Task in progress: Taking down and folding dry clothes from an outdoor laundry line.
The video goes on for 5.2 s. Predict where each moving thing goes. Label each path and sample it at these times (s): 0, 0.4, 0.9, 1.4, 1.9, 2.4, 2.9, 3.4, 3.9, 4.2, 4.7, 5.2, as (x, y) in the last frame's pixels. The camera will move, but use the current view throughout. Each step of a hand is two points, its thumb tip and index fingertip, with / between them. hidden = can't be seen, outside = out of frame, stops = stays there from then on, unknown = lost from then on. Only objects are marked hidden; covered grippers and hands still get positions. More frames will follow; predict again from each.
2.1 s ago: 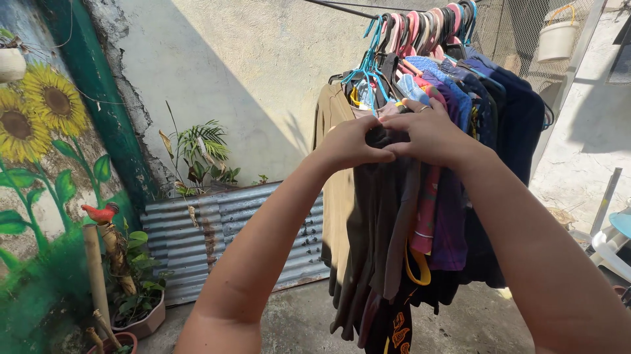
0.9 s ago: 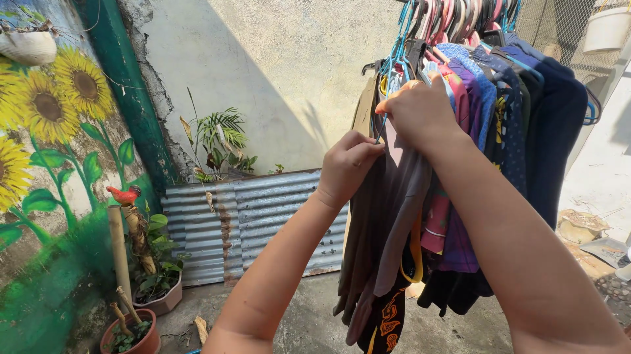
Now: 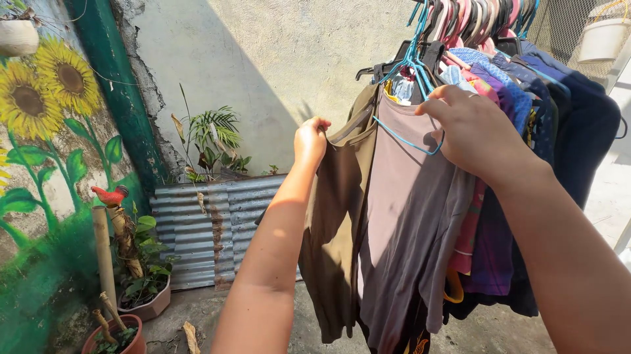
olive green Puma T-shirt: (338, 211) (360, 211) (359, 207) (348, 198) (342, 222) (346, 251) (308, 333) outside (207, 334) (179, 333) outside outside
blue wire hanger: (408, 98) (412, 96) (413, 90) (402, 97) (411, 95) (407, 116) (407, 116) (407, 116) hidden hidden hidden hidden
left hand: (318, 127)/(326, 124) (381, 89)/(377, 82) (375, 81)/(376, 78) (347, 88)/(346, 90) (333, 117)/(332, 124) (354, 164)/(362, 168) (310, 222)/(319, 226) (184, 293)/(186, 272) (101, 314)/(112, 291) (68, 305)/(63, 282) (36, 297)/(50, 292) outside
right hand: (438, 126)/(419, 113) (417, 164)/(432, 145) (424, 157)/(438, 154) (435, 156)/(457, 156) (441, 154)/(464, 153) (415, 185)/(411, 159) (319, 253)/(309, 237) (268, 251)/(262, 244) (261, 241)/(264, 241) (213, 247)/(229, 242) (211, 252)/(216, 249) (225, 254)/(239, 250)

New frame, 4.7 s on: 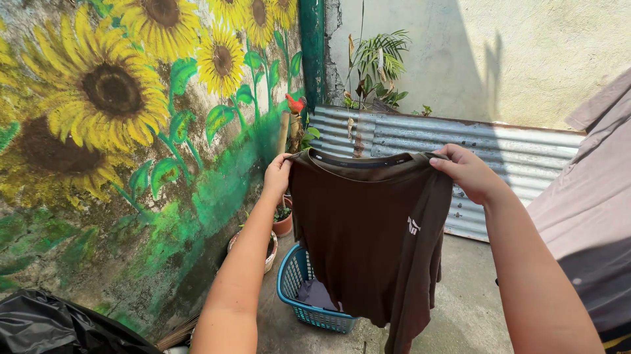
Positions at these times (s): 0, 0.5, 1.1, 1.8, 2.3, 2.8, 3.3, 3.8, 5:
olive green Puma T-shirt: (367, 236) (345, 225) (349, 213) (349, 215) (332, 229) (354, 240) (345, 237) (325, 230) (347, 247)
left hand: (289, 158)/(293, 158) (275, 152)/(266, 143) (260, 147)/(260, 144) (285, 159)/(290, 145) (312, 165)/(322, 158) (363, 178)/(366, 170) (354, 179)/(350, 169) (333, 167)/(325, 165) (322, 287)/(325, 267)
right hand: (432, 162)/(432, 163) (432, 170)/(444, 171) (438, 156)/(445, 153) (436, 161)/(426, 143) (413, 151)/(413, 157) (367, 162)/(372, 167) (358, 166)/(346, 155) (347, 190)/(349, 180) (344, 187)/(339, 191)

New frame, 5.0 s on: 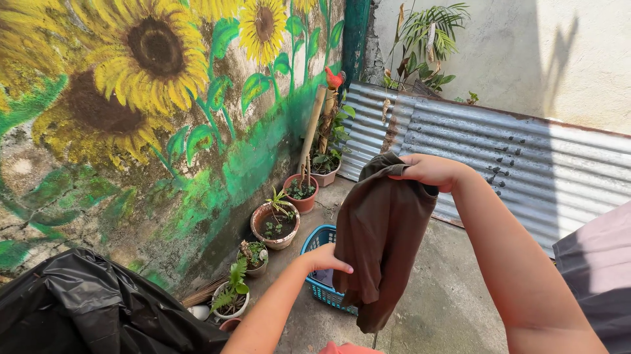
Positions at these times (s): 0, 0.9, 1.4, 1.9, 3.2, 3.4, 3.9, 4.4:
olive green Puma T-shirt: (383, 236) (376, 214) (382, 236) (358, 244) (370, 236) (365, 228) (363, 236) (356, 230)
left hand: (349, 271)/(352, 252) (283, 218)/(293, 219) (287, 180)/(306, 183) (269, 211)/(290, 212) (303, 192)/(323, 196) (298, 192)/(320, 194) (321, 196)/(324, 195) (314, 181)/(316, 175)
right hand: (391, 175)/(384, 178) (436, 153)/(425, 157) (424, 141)/(417, 146) (422, 191)/(387, 200) (414, 194)/(405, 197) (420, 188)/(411, 190) (418, 196)/(430, 187) (414, 218)/(416, 213)

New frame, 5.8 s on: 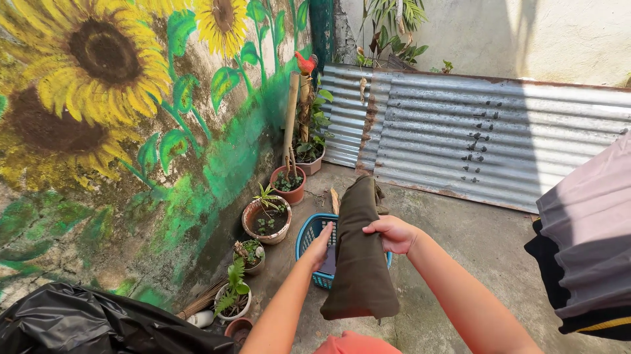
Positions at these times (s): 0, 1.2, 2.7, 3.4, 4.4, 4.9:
olive green Puma T-shirt: (359, 256) (343, 245) (349, 243) (342, 249) (320, 237) (322, 257)
left hand: (331, 224)/(329, 224) (318, 220)/(338, 223) (298, 237)/(308, 218) (337, 232)/(344, 221) (309, 228)/(328, 221) (301, 233)/(309, 219)
right hand: (367, 226)/(356, 225) (371, 183)/(362, 176) (399, 201)/(389, 202) (367, 241)/(373, 203) (316, 255)/(321, 215) (326, 223)/(336, 207)

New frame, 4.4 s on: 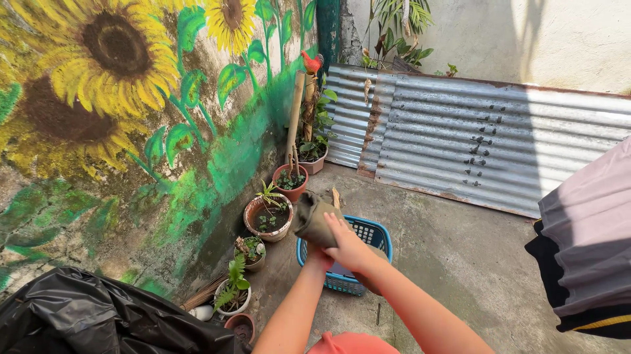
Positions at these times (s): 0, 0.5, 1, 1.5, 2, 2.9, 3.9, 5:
olive green Puma T-shirt: (325, 231) (328, 251) (341, 252) (322, 226) (343, 237) (374, 273) (343, 271) (343, 271)
left hand: (315, 222)/(333, 215) (307, 227)/(315, 213) (277, 215)/(291, 207) (292, 208)/(308, 207) (296, 221)/(312, 223) (349, 289)/(353, 287) (289, 270)/(279, 265) (365, 251)/(364, 238)
right hand: (323, 248)/(328, 209) (333, 216)/(343, 201) (339, 204)/(348, 201) (382, 219)/(359, 228) (382, 233)/(377, 225) (390, 251)/(386, 242) (394, 287)/(402, 269) (374, 243)/(372, 232)

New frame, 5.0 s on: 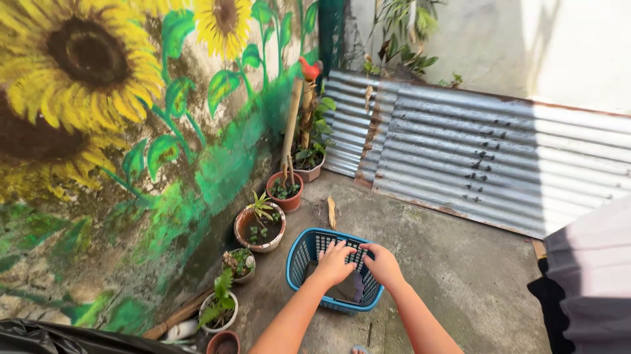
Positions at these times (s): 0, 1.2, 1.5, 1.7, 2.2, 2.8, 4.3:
left hand: (355, 265)/(354, 251) (592, 239)/(626, 218) outside outside outside outside outside
right hand: (364, 257)/(363, 246) (628, 234)/outside outside outside outside outside outside

